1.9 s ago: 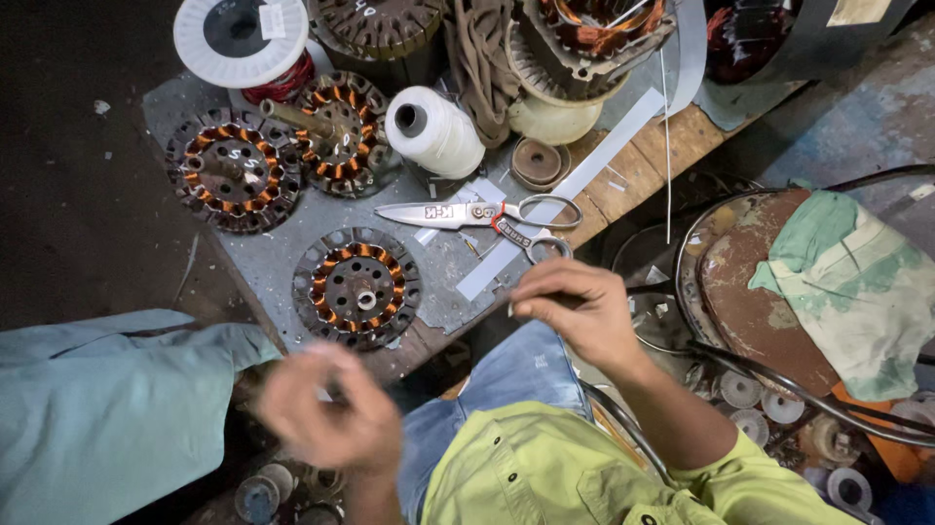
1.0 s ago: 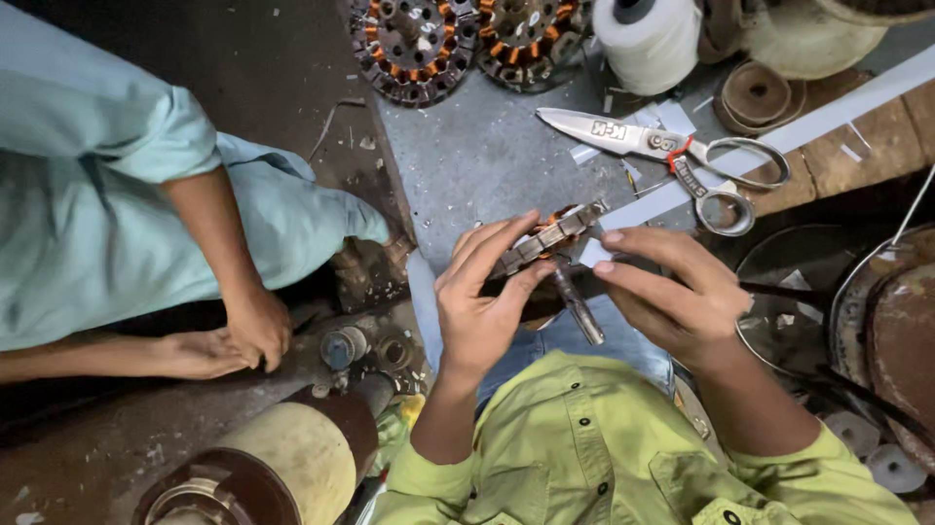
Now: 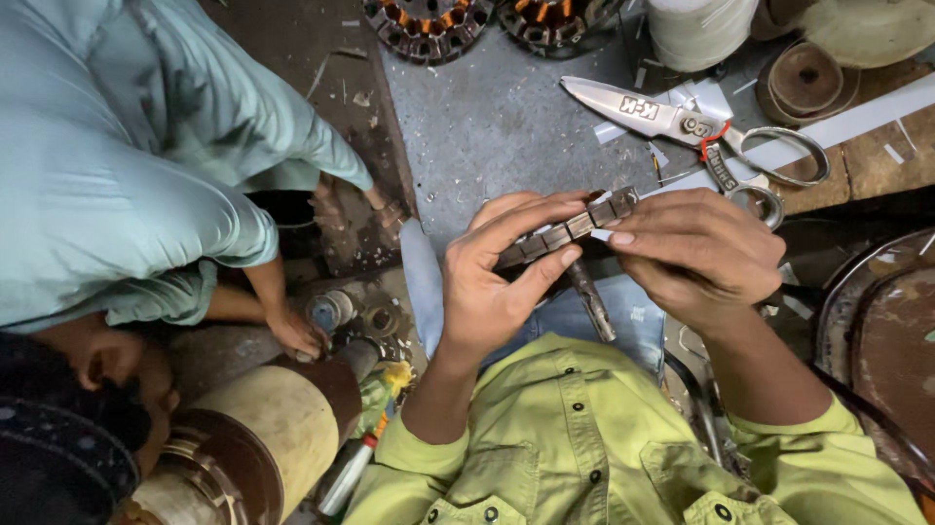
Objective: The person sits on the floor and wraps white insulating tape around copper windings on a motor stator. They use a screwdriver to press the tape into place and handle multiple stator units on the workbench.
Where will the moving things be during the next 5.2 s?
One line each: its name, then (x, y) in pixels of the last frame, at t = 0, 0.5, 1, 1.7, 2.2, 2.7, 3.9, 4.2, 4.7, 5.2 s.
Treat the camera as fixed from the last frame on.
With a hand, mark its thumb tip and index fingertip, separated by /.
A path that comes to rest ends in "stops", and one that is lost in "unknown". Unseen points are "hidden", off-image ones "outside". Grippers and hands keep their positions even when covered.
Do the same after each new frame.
copper-wound stator with shaft: (567, 232) (561, 231) (562, 229) (566, 233) (568, 236) (575, 250) (580, 253) (576, 251) (578, 242) (570, 239)
left hand: (572, 253)/(571, 210) (571, 249)/(567, 205) (567, 247)/(565, 204) (566, 255)/(565, 204) (570, 263)/(566, 210) (595, 293)/(559, 205) (596, 292)/(580, 245) (602, 294)/(577, 244) (600, 278)/(575, 228) (580, 260)/(565, 213)
right hand: (613, 234)/(626, 228) (602, 250)/(596, 238) (596, 247)/(579, 232) (609, 262)/(579, 231) (630, 282)/(587, 248) (590, 266)/(604, 200) (598, 257)/(621, 224) (590, 265)/(615, 227) (592, 258)/(620, 241) (584, 249)/(599, 229)

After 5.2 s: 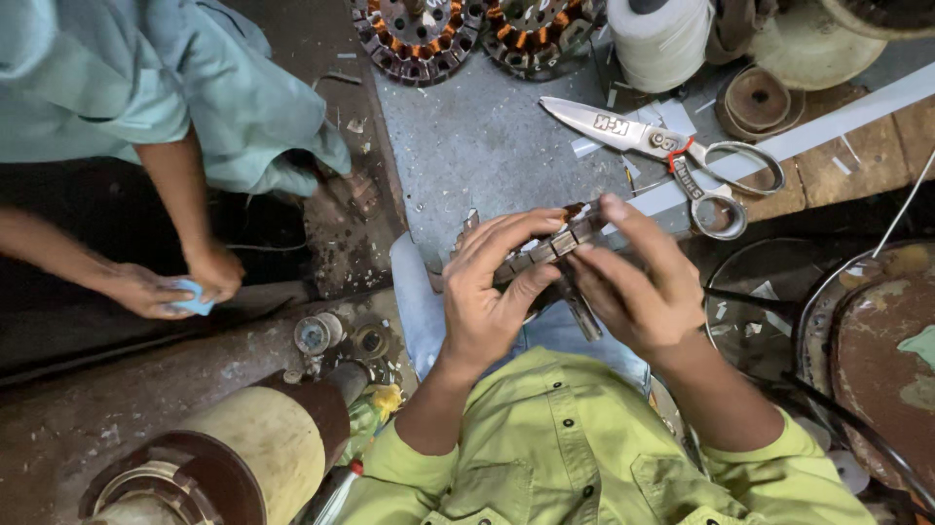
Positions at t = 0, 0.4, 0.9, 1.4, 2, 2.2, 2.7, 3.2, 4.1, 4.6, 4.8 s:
copper-wound stator with shaft: (555, 246) (558, 236) (556, 237) (558, 231) (519, 222) (501, 253) (526, 218) (527, 223) (541, 221) (540, 226) (542, 229)
small white insulation piece: hidden hidden hidden (575, 243) (585, 233) (589, 229) (600, 219) hidden hidden (592, 247) (578, 244)
left hand: (563, 264)/(550, 221) (562, 249)/(553, 215) (564, 248)/(555, 213) (554, 239)/(549, 209) (517, 277)/(500, 220) (518, 291)/(436, 211) (532, 248)/(513, 188) (537, 248)/(529, 209) (547, 246)/(535, 207) stops
right hand: (568, 257)/(582, 237) (571, 241)/(598, 230) (563, 239)/(596, 231) (577, 256)/(606, 238) (510, 309)/(544, 214) (544, 275)/(538, 245) (577, 216)/(597, 203) (576, 222)/(574, 224) (633, 293)/(648, 273) (609, 253)/(617, 241) (582, 259)/(583, 257)

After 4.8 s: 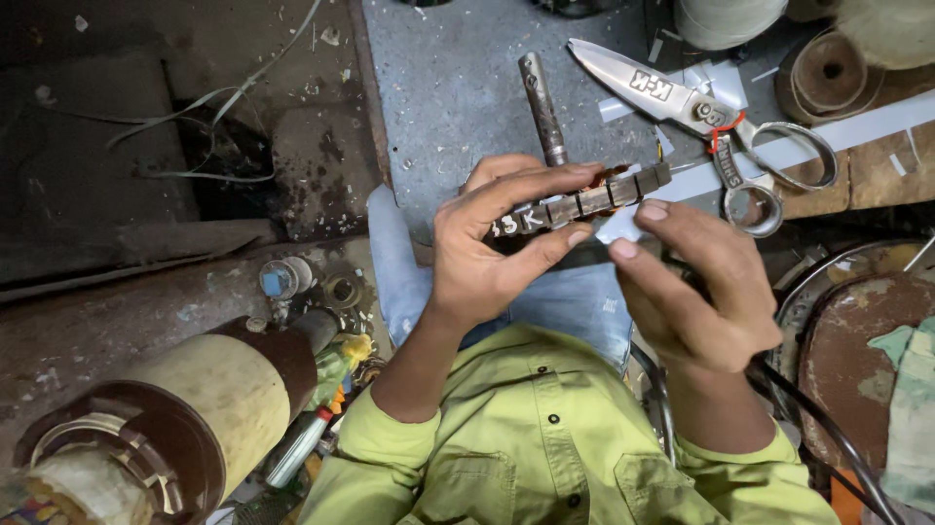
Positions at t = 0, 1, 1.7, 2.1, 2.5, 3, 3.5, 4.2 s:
copper-wound stator with shaft: (576, 204) (576, 207) (587, 214) (579, 219) (576, 247) (574, 246) (559, 261) (503, 93)
left hand: (576, 231)/(573, 184) (572, 225)/(570, 181) (582, 248)/(585, 186) (577, 258)/(578, 200) (584, 289)/(565, 208) (572, 288)/(568, 237) (518, 235)/(528, 149) (635, 275)/(659, 215)
right hand: (618, 243)/(625, 243) (616, 229)/(593, 207) (618, 238)/(596, 212) (633, 254)/(604, 230) (604, 258)/(624, 217) (604, 250)/(625, 231) (600, 283)/(600, 258) (790, 213)/(784, 111)

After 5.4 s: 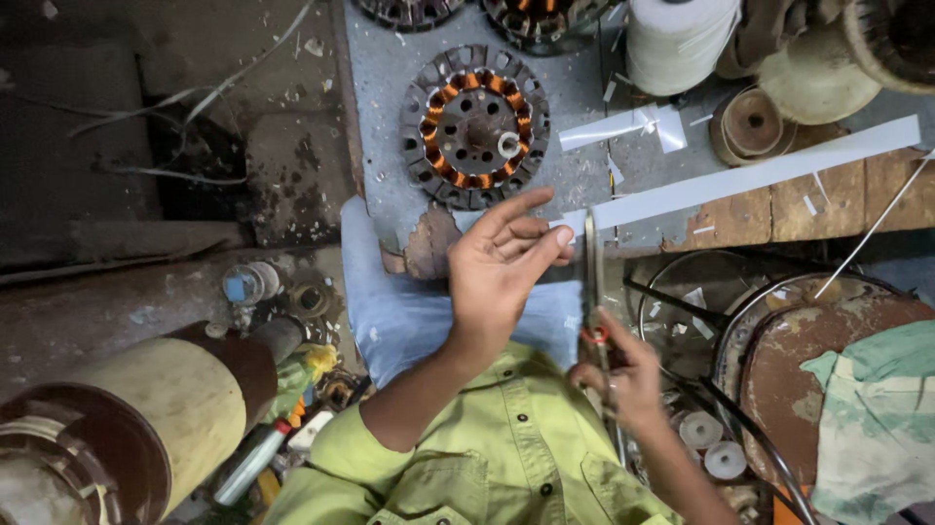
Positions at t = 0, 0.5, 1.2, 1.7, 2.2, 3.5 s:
copper-wound stator with shaft: (475, 128) (475, 128) (475, 128) (493, 155) (482, 146) (545, 162)
large steel scissors: (593, 314) (672, 155) (672, 155) (672, 155) (672, 155) (689, 175)
small white insulation piece: (571, 223) (589, 268) (589, 249) (589, 235) (504, 197) hidden
left hand: (558, 243)/(549, 202) (570, 277)/(572, 246) (575, 234)/(545, 201) (513, 170)/(522, 133) (508, 246)/(463, 185) (553, 278)/(582, 230)
right hand: (568, 368)/(593, 303) (639, 276)/(646, 225) (627, 264)/(621, 259) (620, 232)/(615, 219) (522, 202)/(525, 186) (679, 263)/(707, 192)

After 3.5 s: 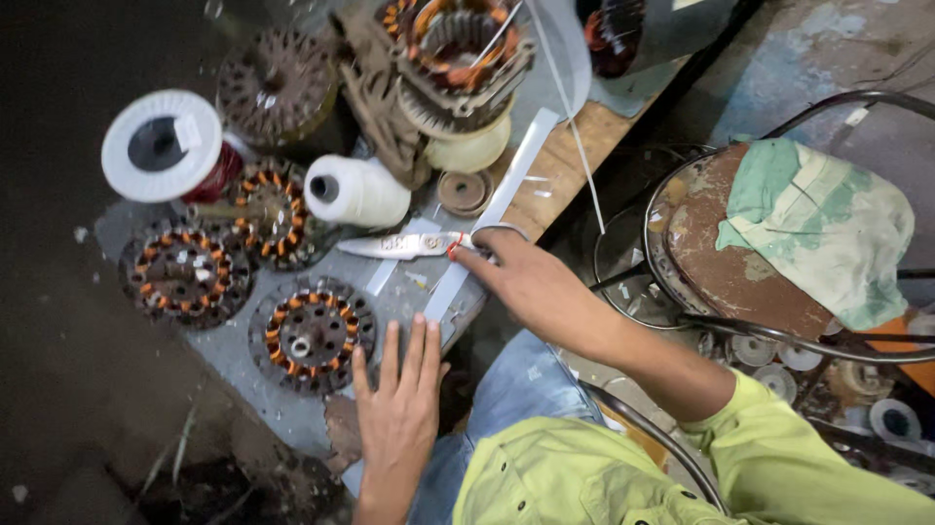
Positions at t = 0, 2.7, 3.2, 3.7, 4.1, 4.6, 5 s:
large steel scissors: (443, 242) (463, 240) (463, 240) (463, 240) (462, 242) (533, 264) (633, 273)
long white insulation strip: (489, 216) (489, 216) (489, 216) (489, 216) (489, 216) (508, 225) (493, 213)
dark motor housing with windings: (647, 32) hidden hidden (637, 14) stops
left hand: (449, 366)/(431, 323) (464, 374)/(447, 339) (465, 372)/(445, 336) (467, 369)/(447, 330) (471, 368)/(452, 335) (462, 360)/(450, 343) (458, 340)/(445, 327)

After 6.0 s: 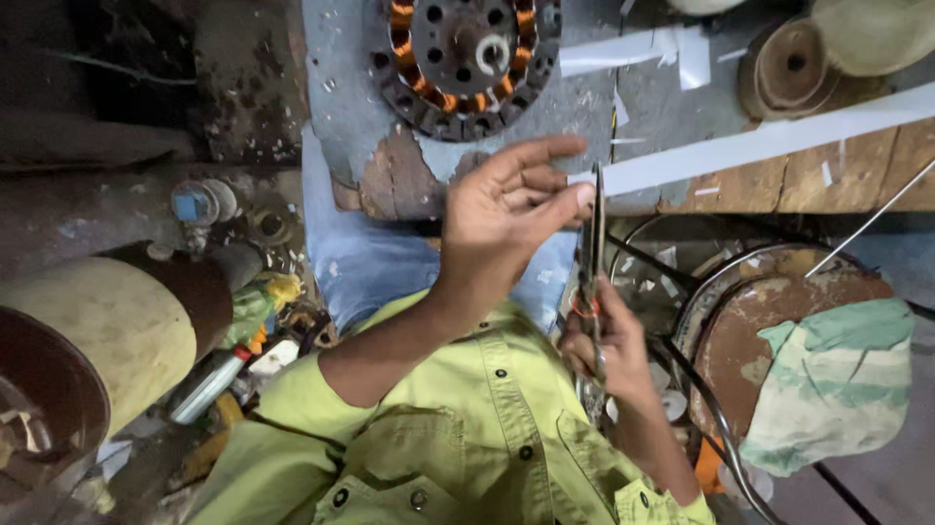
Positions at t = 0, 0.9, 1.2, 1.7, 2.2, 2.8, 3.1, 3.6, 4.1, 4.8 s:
copper-wound stator with shaft: (463, 51) (463, 51) (463, 51) (498, 58) (484, 42) (492, 52) (494, 42) (493, 43) (492, 42) (470, 68)
large steel scissors: (590, 277) (698, 96) stops
long white insulation strip: (760, 143) (823, 141) stops
small white insulation piece: (581, 182) (582, 266) (612, 262) (559, 93) hidden hidden hidden hidden hidden hidden
left hand: (580, 201)/(579, 153) (562, 270)/(573, 257) (590, 279)/(617, 257) (480, 158)/(486, 28) (497, 147)/(491, 24) (532, 153)/(511, 92) (530, 148)/(514, 90) (527, 148)/(510, 88) (522, 146)/(506, 91) (455, 151)/(394, 57)
right hand: (563, 335)/(577, 284) (587, 275)/(588, 258) (607, 264)/(608, 252) (592, 138)/(577, 95) (543, 122)/(529, 85) (580, 96)/(574, 63) (637, 69)/(632, 41) (578, 102)/(573, 77) (557, 97)/(566, 73) (515, 148)/(512, 126)

